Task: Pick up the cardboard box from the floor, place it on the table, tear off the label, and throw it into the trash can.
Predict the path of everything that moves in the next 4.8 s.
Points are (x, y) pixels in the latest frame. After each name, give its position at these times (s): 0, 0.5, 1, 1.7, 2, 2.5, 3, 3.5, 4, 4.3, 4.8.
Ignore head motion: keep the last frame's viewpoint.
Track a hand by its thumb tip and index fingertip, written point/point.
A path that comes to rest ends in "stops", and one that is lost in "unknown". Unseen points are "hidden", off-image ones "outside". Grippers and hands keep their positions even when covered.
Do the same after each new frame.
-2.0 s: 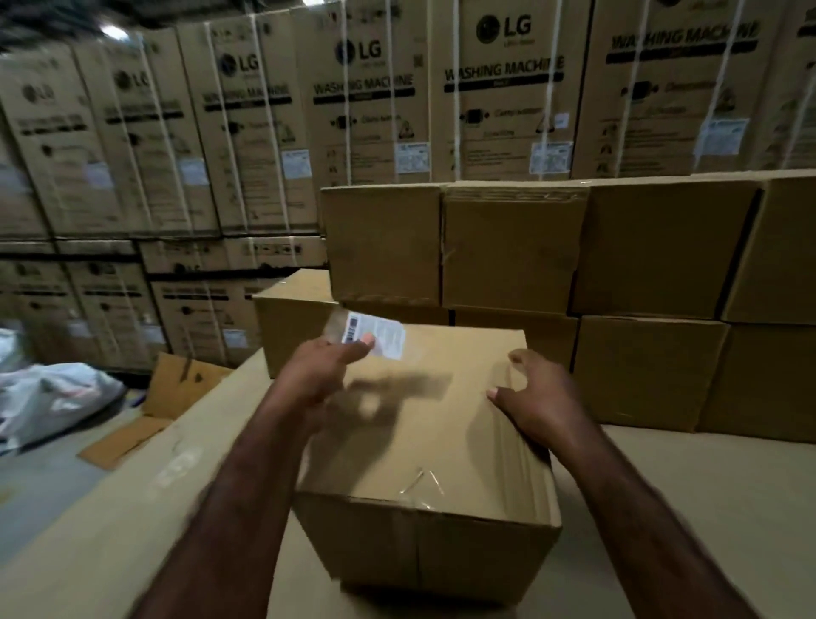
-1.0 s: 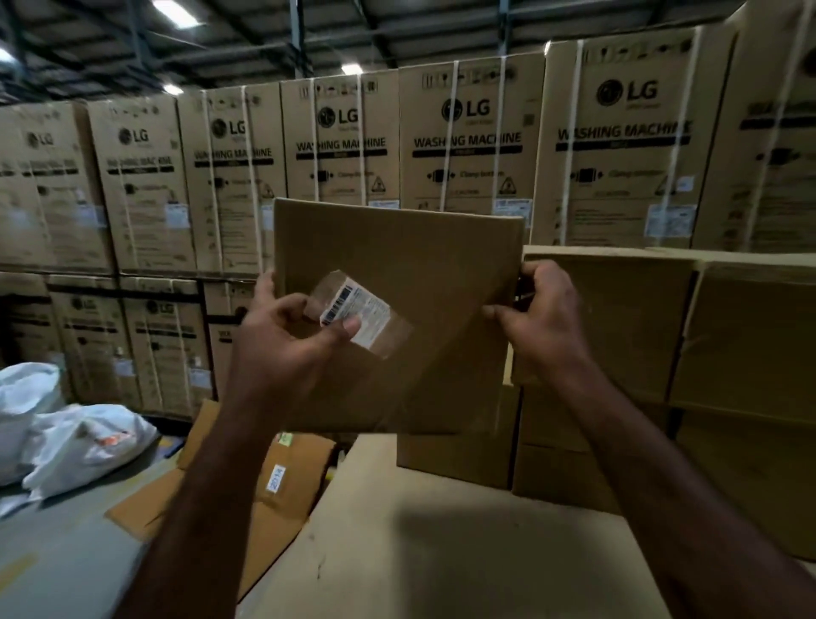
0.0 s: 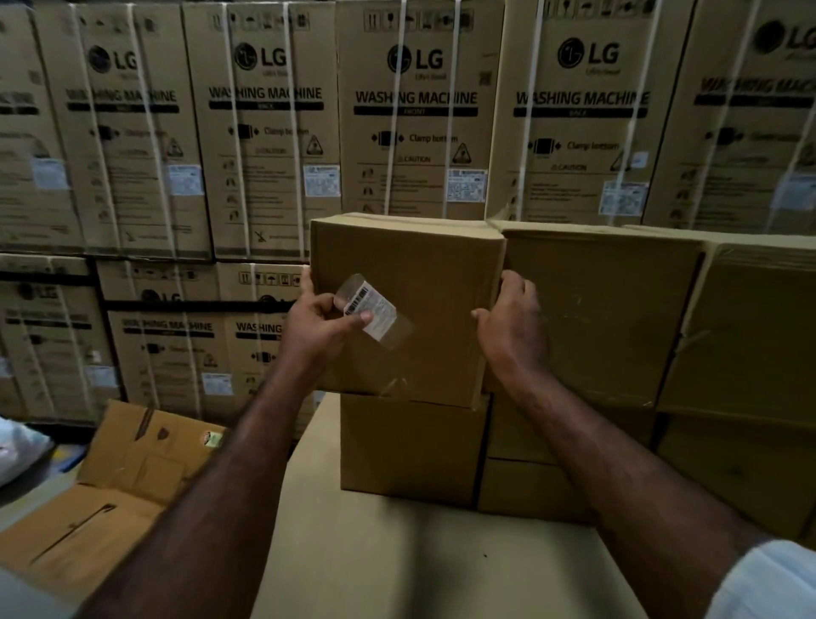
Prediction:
plain brown cardboard box: (405, 310) (405, 308) (393, 299) (393, 299) hidden hidden hidden hidden hidden hidden hidden
white barcode label with clear tape: (371, 310) (382, 301) (477, 376) outside hidden hidden hidden hidden hidden hidden hidden
left hand: (367, 316)/(351, 322) (382, 307)/(367, 308) (465, 377)/(459, 366) outside unknown
right hand: (480, 305)/(499, 274) (448, 309)/(459, 291) (497, 376)/(492, 364) outside unknown

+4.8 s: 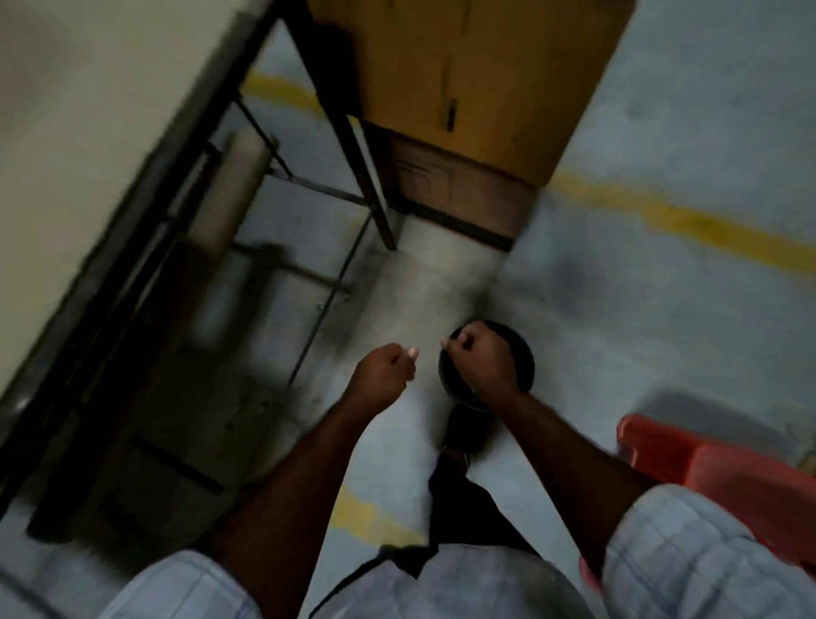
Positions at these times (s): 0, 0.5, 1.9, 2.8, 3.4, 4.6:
left hand: (416, 345)/(410, 373) outside unknown
right hand: (444, 339)/(464, 351) outside unknown

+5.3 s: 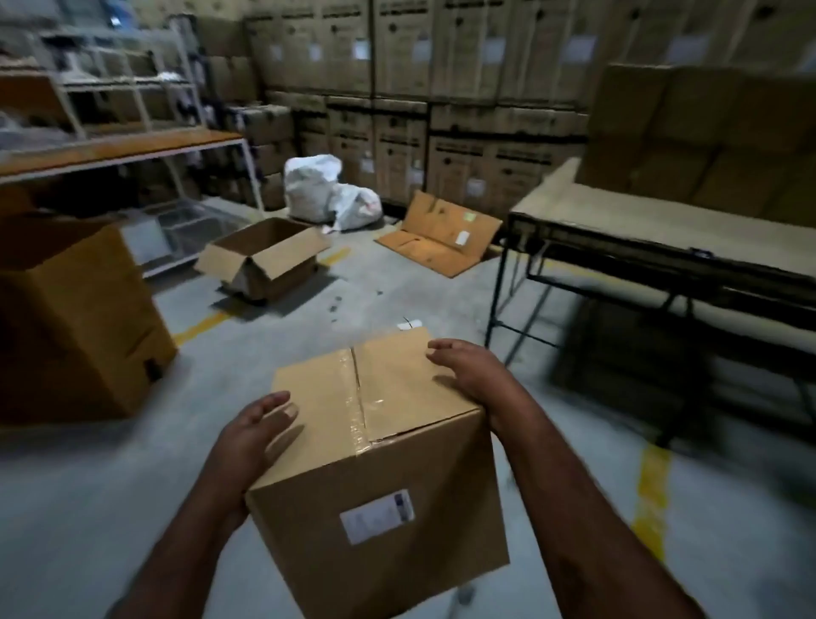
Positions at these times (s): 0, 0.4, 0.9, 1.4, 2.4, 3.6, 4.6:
taped brown cardboard box: (376, 466) (558, 378) (651, 331) (679, 258) (750, 199) (754, 169) (759, 168)
white barcode label with clear tape: (377, 516) (563, 400) (639, 345) (659, 276) (734, 217) (745, 168) (744, 166)
left hand: (293, 405)/(295, 390) (524, 291)/(527, 288) (626, 245)/(629, 246) (669, 189)/(672, 187) (737, 161)/(741, 160) (752, 125)/(759, 118) (748, 128)/(755, 122)
right hand: (429, 356)/(426, 345) (655, 307)/(655, 307) (768, 283)/(763, 286) (789, 218)/(792, 219) outside (779, 125)/(777, 118) (769, 141)/(765, 140)

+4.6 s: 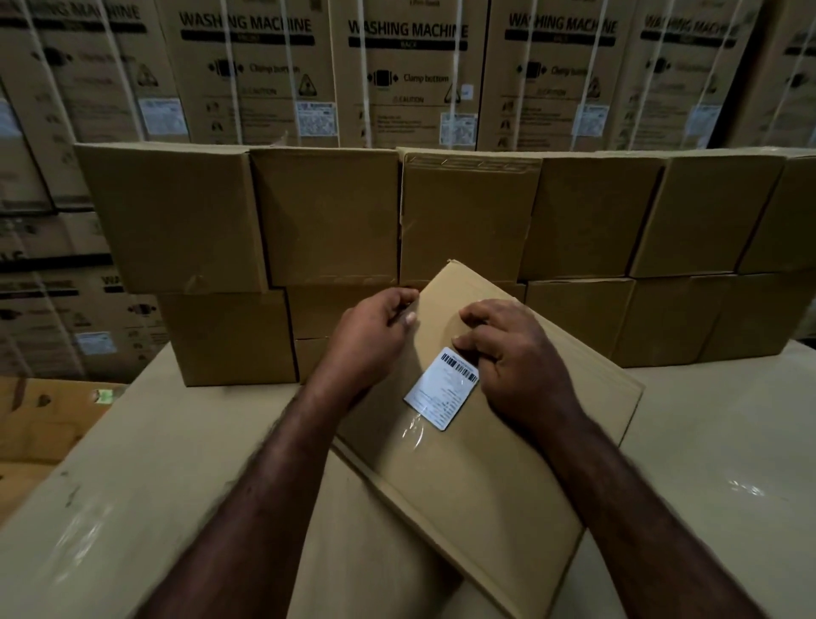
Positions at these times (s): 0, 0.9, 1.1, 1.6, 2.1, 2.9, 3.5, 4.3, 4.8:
taped brown cardboard box: (485, 434) (406, 449) (411, 449) (415, 454) (414, 450) (422, 441) (422, 441) (413, 440) (418, 446)
white barcode label with clear tape: (441, 388) (369, 427) (383, 418) (383, 421) (382, 408) (383, 385) (341, 313) (339, 307) (347, 306)
left hand: (410, 313)/(416, 288) (355, 401)/(342, 353) (377, 382)/(364, 357) (367, 374)/(367, 368) (366, 355)/(371, 366) (385, 414)/(386, 374) (362, 336)/(355, 323) (352, 322)/(344, 313) (360, 319)/(351, 312)
right hand: (471, 349)/(459, 342) (401, 357)/(377, 331) (411, 359)/(392, 328) (415, 366)/(399, 335) (376, 384)/(375, 325) (390, 361)/(399, 361) (388, 341)/(382, 364) (354, 361)/(388, 340) (370, 376)/(389, 353)

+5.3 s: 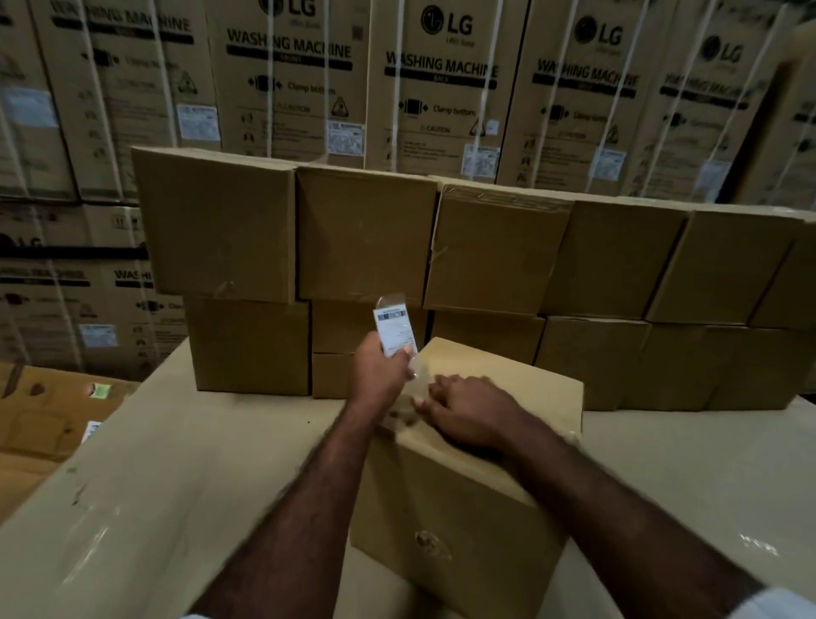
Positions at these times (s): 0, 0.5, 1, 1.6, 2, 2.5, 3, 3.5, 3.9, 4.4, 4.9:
taped brown cardboard box: (462, 475) (476, 469) (507, 406) (411, 78) outside outside (94, 15) (94, 15) (94, 15) hidden hidden
white barcode label with clear tape: (395, 331) (403, 337) (397, 305) outside outside outside (160, 98) (176, 127) (281, 262) outside hidden
left hand: (406, 345)/(397, 337) (408, 341)/(410, 352) (406, 313)/(411, 325) outside/(228, 16) outside outside (160, 106)/(167, 100) (179, 129)/(188, 142) (276, 272)/(277, 282) outside unknown
right hand: (414, 397)/(426, 391) (520, 430)/(577, 412) (557, 359)/(597, 311) (512, 74)/(580, 3) (320, 28)/outside (273, 43)/outside (259, 136)/(268, 107) (204, 118)/(217, 142) (285, 252)/(281, 254) outside unknown

